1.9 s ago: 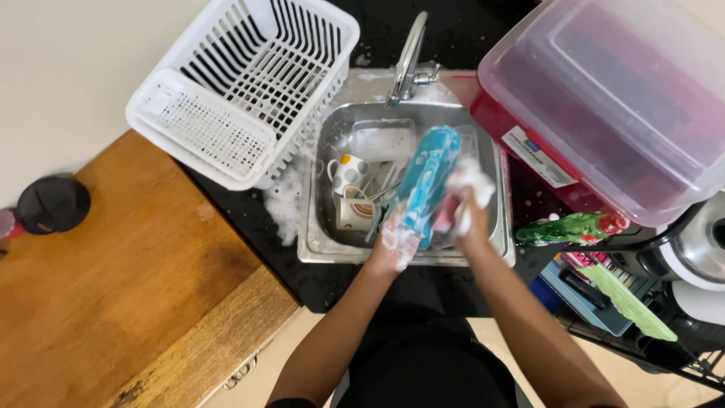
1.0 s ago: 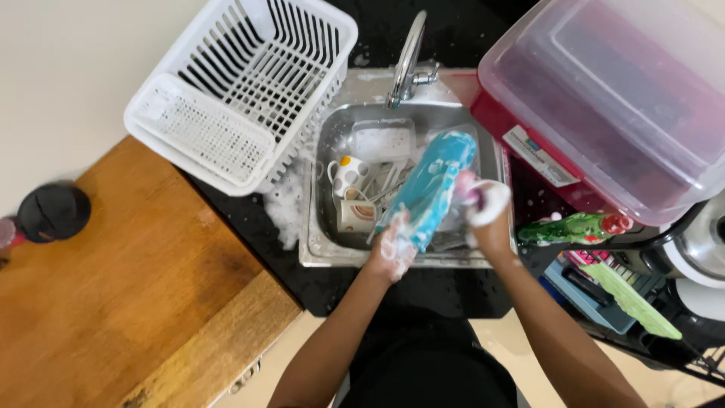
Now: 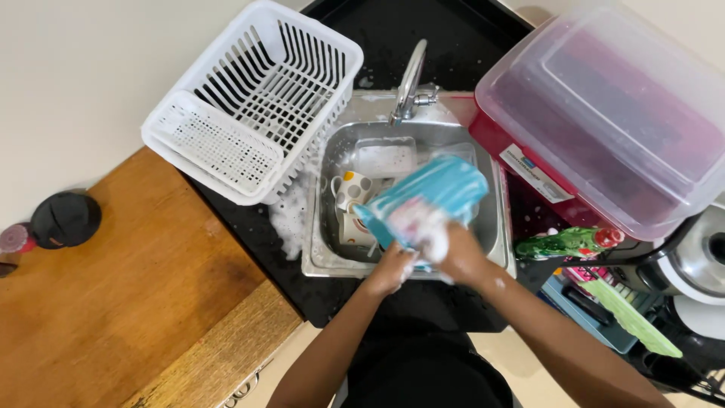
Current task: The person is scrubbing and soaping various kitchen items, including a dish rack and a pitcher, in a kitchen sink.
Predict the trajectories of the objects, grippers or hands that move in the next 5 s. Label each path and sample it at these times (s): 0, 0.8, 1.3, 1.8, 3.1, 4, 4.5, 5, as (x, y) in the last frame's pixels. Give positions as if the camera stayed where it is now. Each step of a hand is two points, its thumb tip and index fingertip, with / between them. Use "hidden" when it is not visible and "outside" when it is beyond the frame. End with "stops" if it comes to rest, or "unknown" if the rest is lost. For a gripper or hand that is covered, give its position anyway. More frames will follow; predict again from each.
blue plastic pitcher: (428, 198) (423, 217) (431, 216) (425, 222) (428, 219) (426, 209) (434, 212) (432, 212)
soapy pink sponge: (416, 223) (464, 219) (492, 189) (488, 187) (493, 179) (482, 190) (503, 187) (459, 217)
left hand: (422, 254)/(427, 247) (382, 218)/(400, 211) (384, 216)/(402, 213) (359, 202)/(425, 206) (391, 232)/(420, 223) (394, 231)/(423, 206) (381, 204)/(410, 201) (425, 229)/(419, 231)
right hand: (433, 232)/(435, 216) (462, 222)/(467, 204) (479, 190)/(479, 187) (470, 187)/(492, 174) (478, 179)/(482, 162) (467, 194)/(475, 182) (497, 180)/(493, 178) (451, 208)/(446, 205)

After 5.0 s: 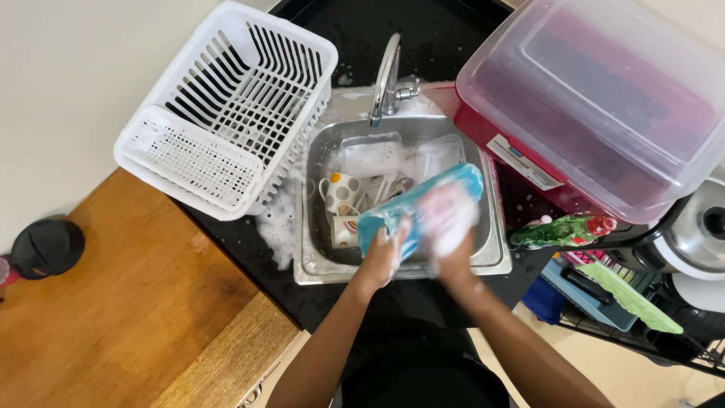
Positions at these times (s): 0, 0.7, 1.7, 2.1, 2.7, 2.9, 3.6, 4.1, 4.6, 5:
blue plastic pitcher: (417, 209) (413, 201) (420, 203) (409, 206) (396, 207) (421, 202) (414, 214) (421, 194) (407, 181) (447, 233)
soapy pink sponge: (443, 213) (484, 186) (499, 160) (491, 193) (473, 210) (405, 240) (463, 196) (437, 220) (416, 246) (428, 222)
left hand: (411, 227)/(405, 228) (351, 208)/(375, 201) (348, 216)/(356, 210) (357, 221)/(364, 214) (339, 234)/(348, 229) (372, 247)/(378, 240) (384, 235)/(388, 232) (369, 225)/(381, 223) (378, 220)/(404, 216) (383, 227)/(397, 226)
right hand: (434, 205)/(429, 201) (481, 182)/(466, 183) (491, 165)/(482, 160) (483, 199)/(483, 171) (450, 209)/(455, 215) (444, 196)/(448, 190) (451, 187)/(447, 179) (424, 219)/(426, 211) (409, 249)/(404, 245) (471, 188)/(459, 183)

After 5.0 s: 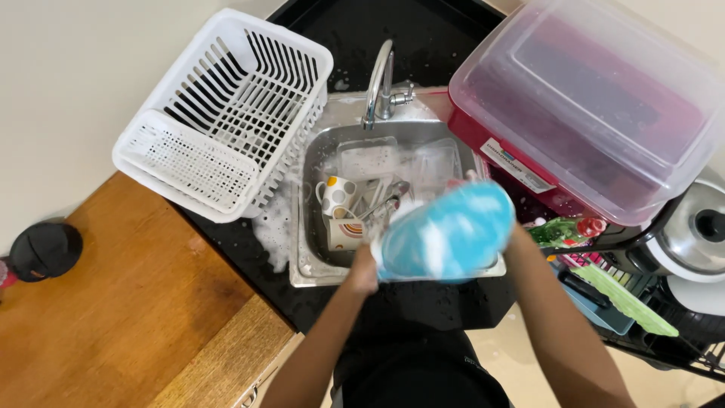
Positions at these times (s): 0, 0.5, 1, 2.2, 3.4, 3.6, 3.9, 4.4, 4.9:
blue plastic pitcher: (444, 235) (439, 251) (391, 215) (435, 216) (411, 210) (418, 217) (399, 211) (419, 195) (429, 184)
soapy pink sponge: (423, 222) (439, 194) (435, 196) (420, 259) (453, 238) (446, 244) (436, 254) (420, 269) hidden
left hand: (381, 228)/(396, 228) (422, 227)/(423, 218) (418, 227)/(422, 215) (400, 211)/(402, 224) (451, 235)/(447, 221) (477, 270)/(481, 253) (478, 258)/(479, 237) (392, 192)/(407, 188) (413, 198)/(429, 187)
right hand: (467, 190)/(456, 186) (431, 217)/(434, 202) (414, 207)/(430, 195) (408, 286)/(410, 262) (449, 245)/(446, 227) (455, 214)/(444, 228) (458, 226)/(445, 218) (418, 272)/(420, 264) (450, 227)/(433, 215)

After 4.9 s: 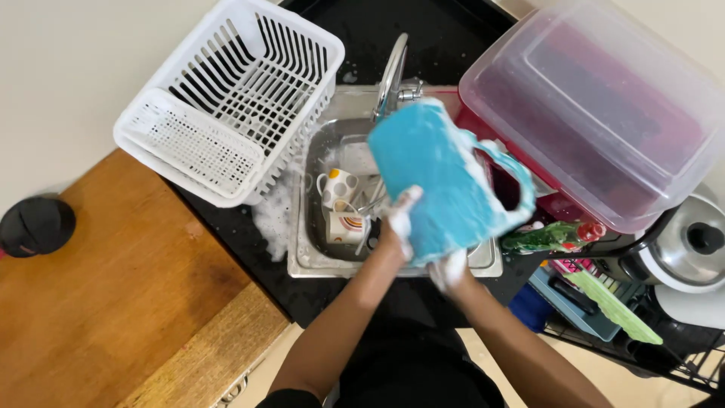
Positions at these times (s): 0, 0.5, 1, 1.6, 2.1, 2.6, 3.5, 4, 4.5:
blue plastic pitcher: (436, 181) (452, 187) (437, 203) (439, 197) (448, 205) (449, 210) (423, 198) (436, 194) (452, 205)
left hand: (421, 194)/(436, 184) (411, 198)/(442, 188) (369, 188)/(387, 190) (433, 219)/(407, 216) (426, 216)/(426, 190) (435, 221)/(432, 199) (418, 236)/(437, 216) (409, 207)/(403, 187) (419, 219)/(426, 193)
right hand: (455, 225)/(437, 212) (438, 226)/(427, 205) (455, 246)/(453, 243) (458, 224)/(459, 224) (434, 221)/(434, 218) (432, 225)/(431, 220) (396, 210)/(399, 196) (437, 229)/(433, 225) (437, 219)/(430, 215)

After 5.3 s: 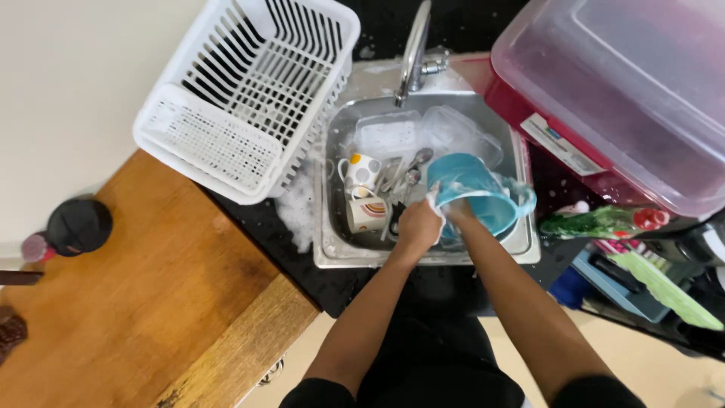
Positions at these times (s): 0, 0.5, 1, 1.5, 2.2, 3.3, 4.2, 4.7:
blue plastic pitcher: (470, 195) (439, 199) (468, 187) (463, 185) (461, 183) (436, 195) (401, 207) (424, 215)
left hand: (435, 213)/(436, 185) (446, 237)/(445, 225) (454, 199)/(435, 202) (437, 210)/(431, 211) (436, 210)/(434, 211) (425, 232)/(417, 230) (379, 227)/(396, 217) (391, 219)/(415, 209)
right hand: (435, 192)/(434, 191) (430, 195)/(427, 193) (467, 225)/(461, 221) (484, 243)/(475, 236) (424, 175)/(417, 170) (434, 199)/(432, 206) (445, 233)/(436, 228) (400, 307)/(394, 286)

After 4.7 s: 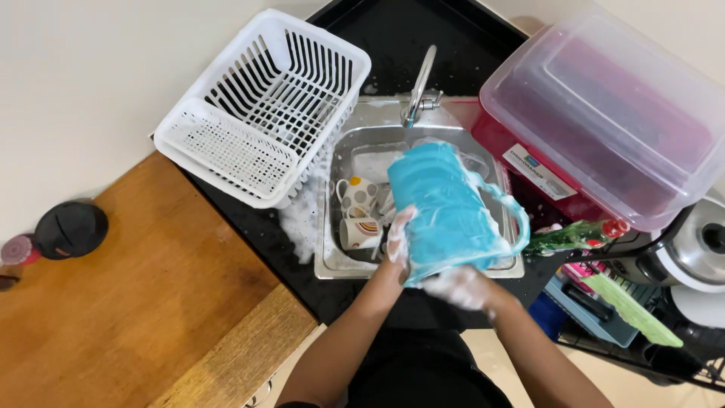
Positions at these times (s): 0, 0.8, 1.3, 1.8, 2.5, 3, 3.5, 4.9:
blue plastic pitcher: (444, 210) (457, 202) (479, 202) (460, 200) (466, 208) (466, 203) (450, 184) (326, 121)
soapy pink sponge: hidden hidden hidden hidden hidden (470, 215) (500, 238) (461, 229)
left hand: (415, 212)/(435, 205) (420, 214)/(423, 204) (448, 218)/(435, 215) (438, 229)/(431, 224) (451, 248)/(441, 247) (454, 245)/(446, 247) (405, 200)/(410, 196) (272, 167)/(283, 135)
right hand: (427, 287)/(419, 269) (444, 234)/(452, 236) (484, 232)/(484, 228) (439, 191)/(431, 187) (470, 185)/(451, 172) (478, 184)/(468, 188) (506, 182)/(488, 188) (458, 205)/(458, 201)

